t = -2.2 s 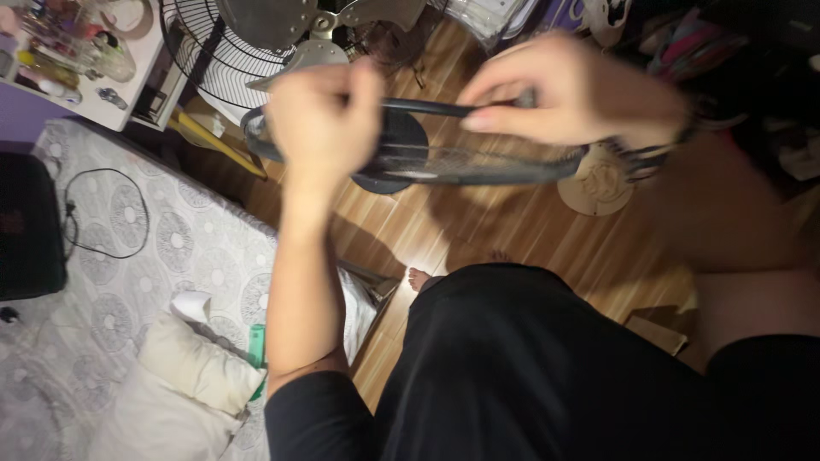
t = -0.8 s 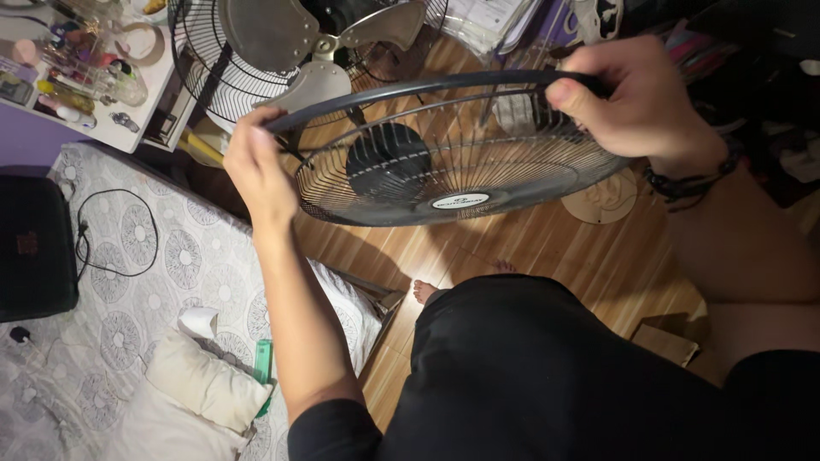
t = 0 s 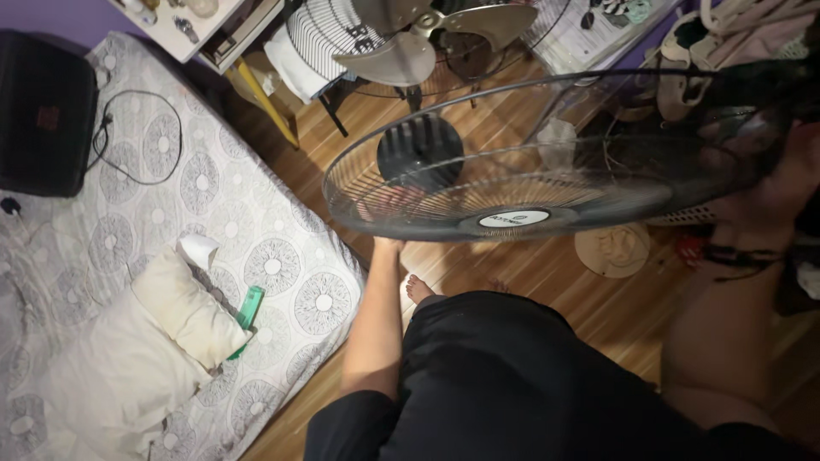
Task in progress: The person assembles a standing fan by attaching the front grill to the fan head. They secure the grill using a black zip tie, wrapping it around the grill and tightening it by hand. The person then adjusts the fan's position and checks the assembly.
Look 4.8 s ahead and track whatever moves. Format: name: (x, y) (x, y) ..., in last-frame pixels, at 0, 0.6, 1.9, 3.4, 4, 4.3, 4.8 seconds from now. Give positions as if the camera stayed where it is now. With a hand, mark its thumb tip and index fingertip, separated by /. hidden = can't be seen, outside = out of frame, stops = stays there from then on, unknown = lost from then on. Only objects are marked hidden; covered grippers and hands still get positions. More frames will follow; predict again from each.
round wire fan grill: (519, 190) (459, 265) (255, 301) (336, 344) stops
black plastic grill rim ring: (564, 109) (546, 152) (440, 219) (560, 216) (579, 242) (571, 240) (570, 241)
small metal screw: hidden hidden hidden (608, 181) (607, 226) (606, 228) (602, 220)
left hand: (368, 200)/(390, 185) (295, 249)/(306, 253) (262, 391)/(281, 375) (555, 204)/(569, 166) (611, 252)/(607, 217) (599, 254)/(596, 222) (594, 242)/(582, 227)
right hand: (808, 131)/(746, 153) outside/(772, 140) (574, 162)/(598, 171) (625, 179)/(636, 170) (610, 233)/(632, 212) (605, 235)/(633, 210) (604, 228)/(629, 209)

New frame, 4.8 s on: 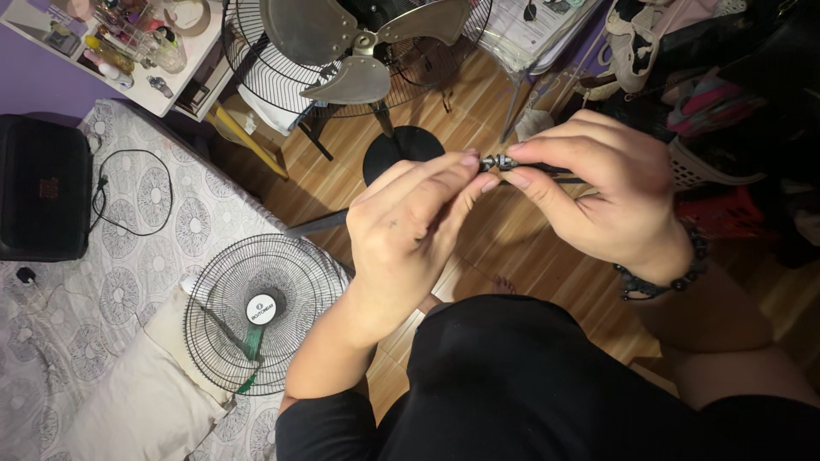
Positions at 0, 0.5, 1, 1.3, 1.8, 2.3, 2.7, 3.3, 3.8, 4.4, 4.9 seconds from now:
black plastic grill rim ring: (471, 187) (465, 190) (456, 188) (449, 190) (448, 199) (456, 193) (455, 191) (445, 179) (448, 177) (437, 175) (427, 179)
small metal screw: (496, 161) (499, 165) (499, 165) (493, 159) (487, 162) (480, 159) (480, 172) (486, 174) (491, 174) (485, 181) (464, 183)
left hand: (489, 182)/(469, 168) (483, 191)/(474, 180) (490, 187)/(478, 171) (478, 182)/(472, 163) (469, 184)/(462, 166) (455, 178)/(448, 163) (476, 187)/(455, 170) (488, 188)/(464, 183) (485, 191)/(471, 181) (473, 198)/(458, 188) (458, 197)/(439, 188)
right hand: (507, 171)/(521, 147) (509, 168)/(515, 149) (508, 167)/(518, 149) (504, 164)/(516, 148) (502, 162)/(509, 155) (509, 177)/(512, 156) (503, 187)/(504, 168) (499, 175)/(504, 162) (506, 174)/(507, 164) (495, 189)/(499, 176) (490, 189)/(486, 172)

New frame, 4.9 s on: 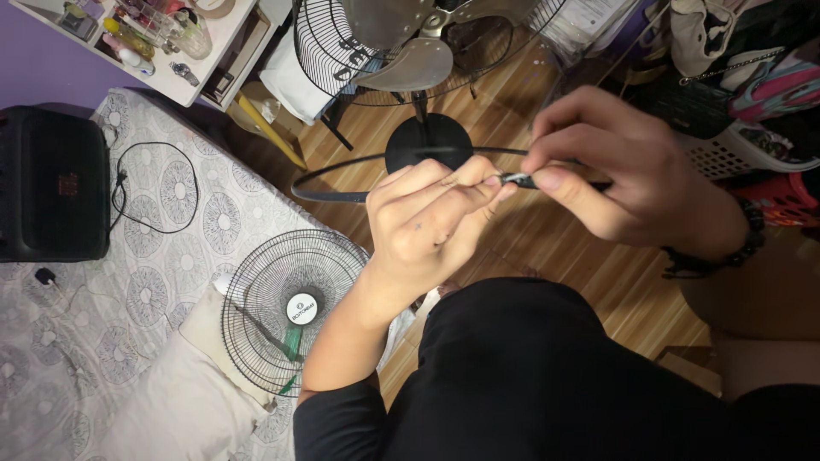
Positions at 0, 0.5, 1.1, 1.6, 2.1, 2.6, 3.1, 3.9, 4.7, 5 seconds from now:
black plastic grill rim ring: (474, 172) (477, 162) (499, 161) (517, 156) (505, 152) (478, 153) (460, 166) (425, 166) (385, 178) (364, 184)
small metal screw: (514, 177) (522, 174) (535, 176) (552, 170) (555, 159) (534, 154) (504, 162) (468, 158) (430, 165) (405, 168)
left hand: (509, 192)/(491, 182) (514, 191)/(492, 187) (532, 191)/(512, 187) (541, 187)/(526, 182) (544, 181)/(532, 178) (526, 171)/(506, 176) (499, 177)/(476, 180) (467, 174)/(441, 177) (429, 182)/(404, 181) (403, 186)/(379, 187)
right hand: (539, 183)/(535, 164) (534, 171)/(538, 163) (547, 178)/(552, 157) (560, 183)/(563, 155) (568, 163)/(568, 135) (545, 149)/(545, 129) (518, 161)/(517, 134) (488, 157)/(484, 136) (445, 160)/(440, 145) (418, 170)/(417, 153)

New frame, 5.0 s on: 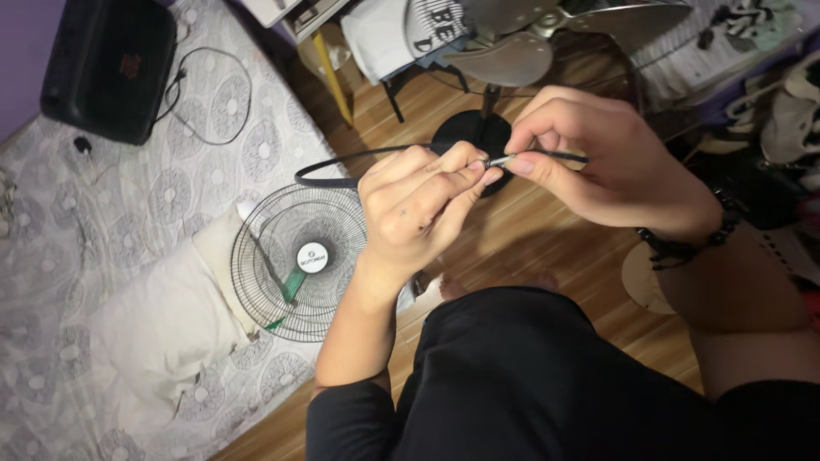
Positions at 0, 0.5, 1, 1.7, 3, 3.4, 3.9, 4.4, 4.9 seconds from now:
black plastic grill rim ring: (455, 164) (439, 169) (625, 123) (689, 82) (275, 304) (229, 289) (167, 246) (153, 247) (167, 224)
small metal screw: (501, 160) (469, 163) (672, 135) (779, 81) (293, 274) (242, 259) (181, 216) (179, 204) (186, 191)
left hand: (495, 176)/(475, 170) (476, 172)/(455, 168) (670, 145)/(657, 132) (772, 96)/(767, 79) (293, 283)/(276, 290) (236, 269)/(221, 274) (183, 226)/(166, 235) (184, 214)/(169, 221) (185, 200)/(168, 205)
right hand: (509, 166)/(515, 149) (489, 166)/(491, 156) (681, 148)/(684, 138) (781, 90)/(783, 74) (307, 261)/(296, 258) (262, 249)/(250, 245) (201, 204)/(201, 190) (213, 190)/(178, 165) (198, 180)/(192, 172)

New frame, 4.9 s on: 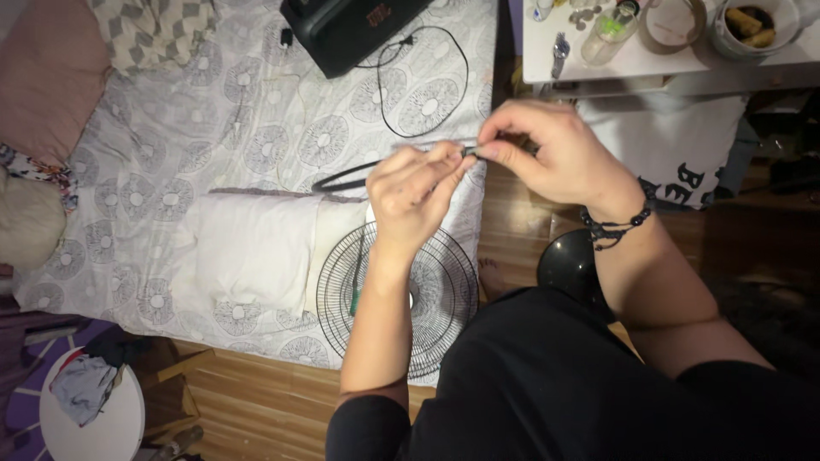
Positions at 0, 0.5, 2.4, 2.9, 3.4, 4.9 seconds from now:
black plastic grill rim ring: (436, 164) (427, 143) (559, 241) (638, 296) (648, 296) (549, 336)
small metal screw: (471, 150) (488, 123) hidden hidden hidden hidden
left hand: (469, 158)/(458, 154) (481, 134)/(470, 129) (500, 247)/(486, 252) (576, 296)/(563, 295) (581, 333)/(572, 326) (487, 338)/(483, 338)
right hand: (484, 147)/(483, 136) (505, 126)/(519, 100) unknown

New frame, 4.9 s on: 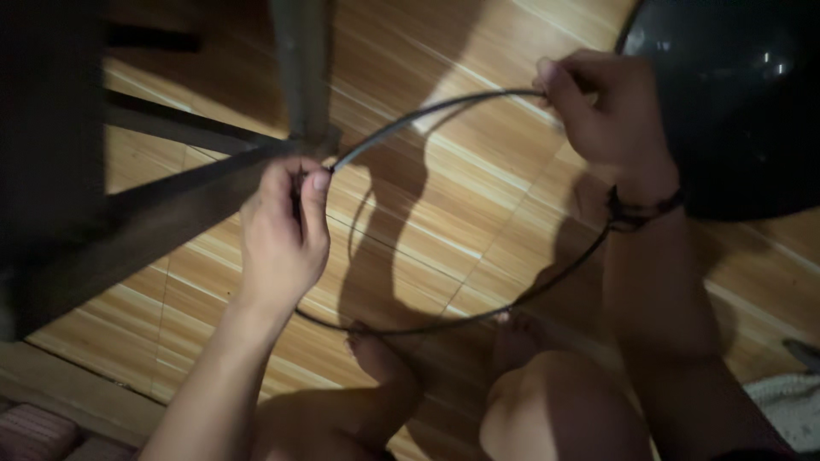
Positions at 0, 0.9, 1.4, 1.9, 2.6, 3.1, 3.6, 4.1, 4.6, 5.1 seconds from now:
black plastic grill rim ring: (455, 211) (449, 189) (505, 209) (483, 337) outside outside hidden hidden hidden hidden
small metal screw: hidden hidden hidden (683, 314) outside hidden hidden hidden hidden hidden
left hand: (322, 173)/(317, 171) (369, 171)/(362, 177) (426, 197)/(423, 199) (490, 367)/(484, 369) (507, 300)/(497, 299) outside outside unknown

